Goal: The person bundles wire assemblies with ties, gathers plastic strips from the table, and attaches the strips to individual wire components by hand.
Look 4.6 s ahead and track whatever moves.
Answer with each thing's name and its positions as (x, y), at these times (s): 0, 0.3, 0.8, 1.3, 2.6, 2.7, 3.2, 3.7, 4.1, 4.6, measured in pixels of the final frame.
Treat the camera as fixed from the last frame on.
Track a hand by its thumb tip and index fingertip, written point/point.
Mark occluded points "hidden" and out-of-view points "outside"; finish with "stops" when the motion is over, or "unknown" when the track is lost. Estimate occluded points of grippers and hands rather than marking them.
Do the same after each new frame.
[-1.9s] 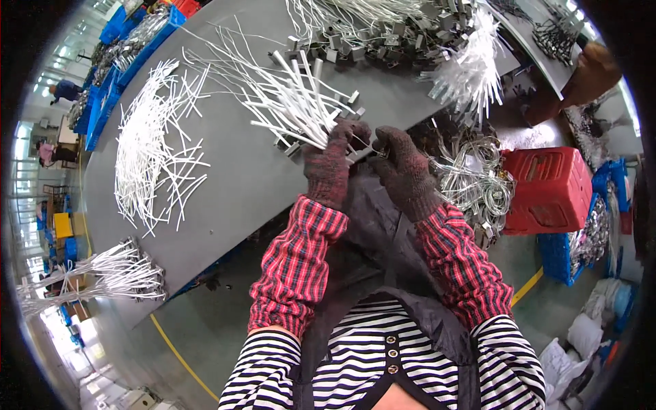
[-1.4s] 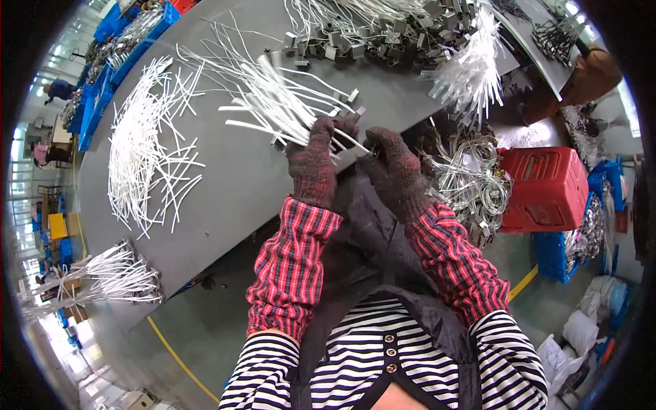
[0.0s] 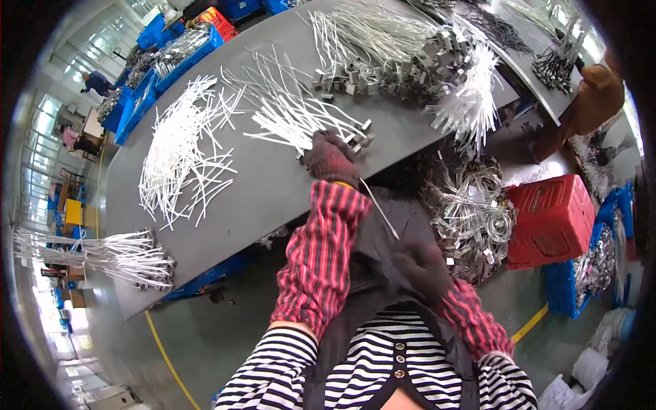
handful of white plastic sleeves: (292, 131) (283, 127) (286, 126) (333, 105) (401, 128) (391, 131) (351, 126) (363, 137) (320, 123) (292, 129)
single wire with metal clip: (379, 208) (399, 206) (391, 201) (348, 125) hidden hidden hidden hidden hidden hidden
single wire with metal clip: hidden hidden hidden hidden (432, 155) (423, 198) (432, 221) (413, 196) (350, 130) hidden
left hand: (320, 129)/(330, 134) (305, 123)/(315, 122) (309, 124)/(322, 125) (350, 137)/(351, 143) (431, 163)/(432, 158) (418, 148)/(424, 154) (379, 124)/(390, 129) (385, 147)/(397, 153) (345, 145)/(354, 150) (320, 134)/(331, 133)
right hand: (401, 255)/(400, 245) (476, 295)/(473, 296) (472, 289)/(469, 287) (363, 139)/(368, 122) (426, 196)/(436, 186) (428, 230)/(435, 224) (479, 330)/(480, 327) (461, 273)/(465, 258) (367, 152)/(375, 123) (404, 148)/(403, 127)

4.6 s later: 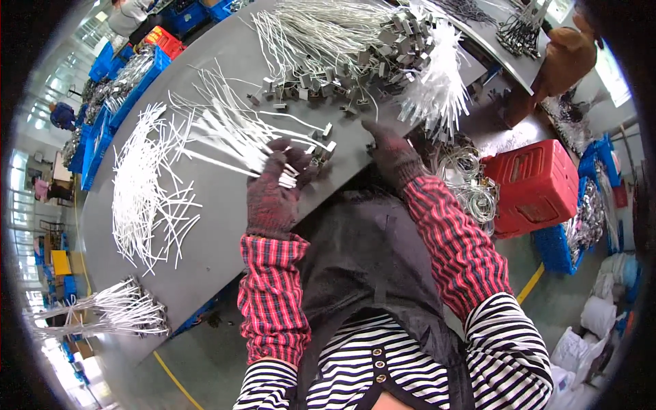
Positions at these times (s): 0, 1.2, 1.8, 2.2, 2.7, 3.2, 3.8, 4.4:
handful of white plastic sleeves: (246, 156) (286, 144) (265, 119) (295, 112) (378, 127) (298, 135) (299, 140) (248, 134)
single wire with metal clip: (373, 111) (393, 215) hidden hidden hidden hidden hidden hidden
single wire with metal clip: hidden hidden hidden hidden hidden (405, 206) (374, 198) hidden
left hand: (277, 155)/(289, 151) (311, 140)/(326, 141) (299, 139)/(298, 145) (321, 126)/(328, 129) (399, 151)/(407, 159) (325, 136)/(340, 133) (330, 147)/(342, 150) (271, 137)/(284, 143)
right hand: (372, 147)/(367, 125) (482, 302)/(482, 296) (362, 120)/(356, 107) (388, 112)/(387, 105) (424, 238)/(422, 232) (480, 305)/(482, 301) (457, 271)/(457, 264) (345, 124)/(354, 110)

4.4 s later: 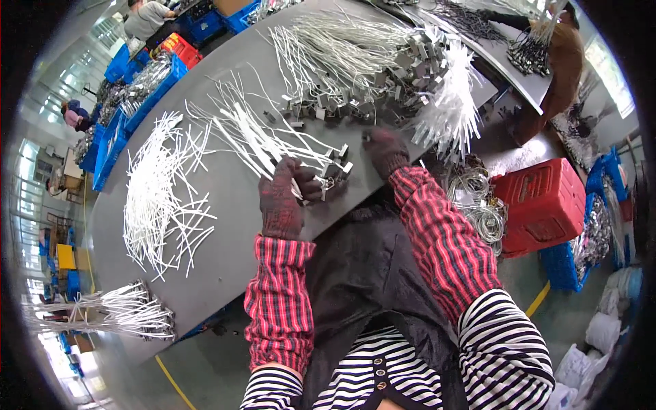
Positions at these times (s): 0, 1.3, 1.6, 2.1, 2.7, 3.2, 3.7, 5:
handful of white plastic sleeves: (266, 152) (313, 164) (382, 185) (212, 205) hidden hidden hidden hidden
bundle of white-sleeved wires with metal clips: (261, 131) (261, 131) (261, 131) (261, 131) (261, 131) (276, 166) (326, 179) (231, 152)
single wire with metal clip: hidden (405, 234) (420, 235) (323, 158) hidden hidden hidden hidden
left hand: (290, 156)/(301, 163) (335, 166)/(351, 166) (401, 206)/(409, 212) (243, 212)/(252, 214) (203, 214)/(207, 209) (291, 193)/(295, 187) (324, 212)/(330, 213) unknown
right hand: (360, 144)/(369, 131) (490, 312)/(491, 307) (438, 259)/(444, 231) (356, 187)/(353, 173) (316, 134)/(325, 135) (284, 175)/(291, 174) (342, 208)/(351, 208) (179, 104)/(183, 92)

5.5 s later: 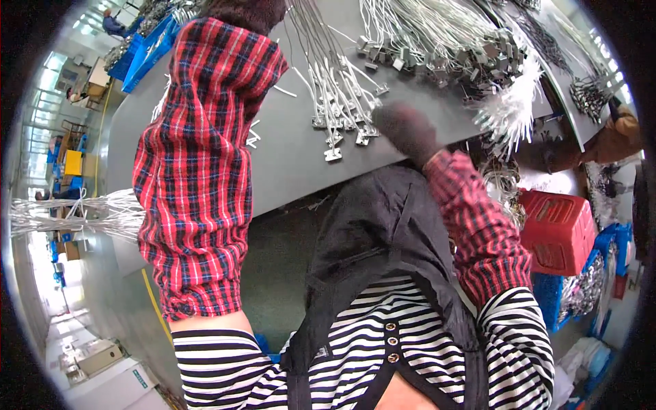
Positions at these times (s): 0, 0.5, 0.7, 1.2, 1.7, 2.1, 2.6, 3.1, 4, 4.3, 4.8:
bundle of white-sleeved wires with metal clips: (326, 67) (334, 70) (336, 68) (317, 79) (308, 73) (303, 76) (339, 88) (328, 63) (338, 136) (343, 135) (341, 141)
left hand: outside outside outside outside outside outside outside (136, 126)/(182, 89) (317, 225)/(313, 235) (316, 221)/(313, 233) (316, 218)/(319, 232)
right hand: (371, 116)/(376, 112) (369, 139)/(372, 121) (369, 138)/(376, 126) (404, 130)/(406, 120) (375, 127)/(366, 113) (369, 106)/(358, 95) (290, 69)/(292, 31) (242, 101)/(245, 99) (369, 169)/(368, 158) (491, 146)/(495, 151) (351, 203)/(346, 198)

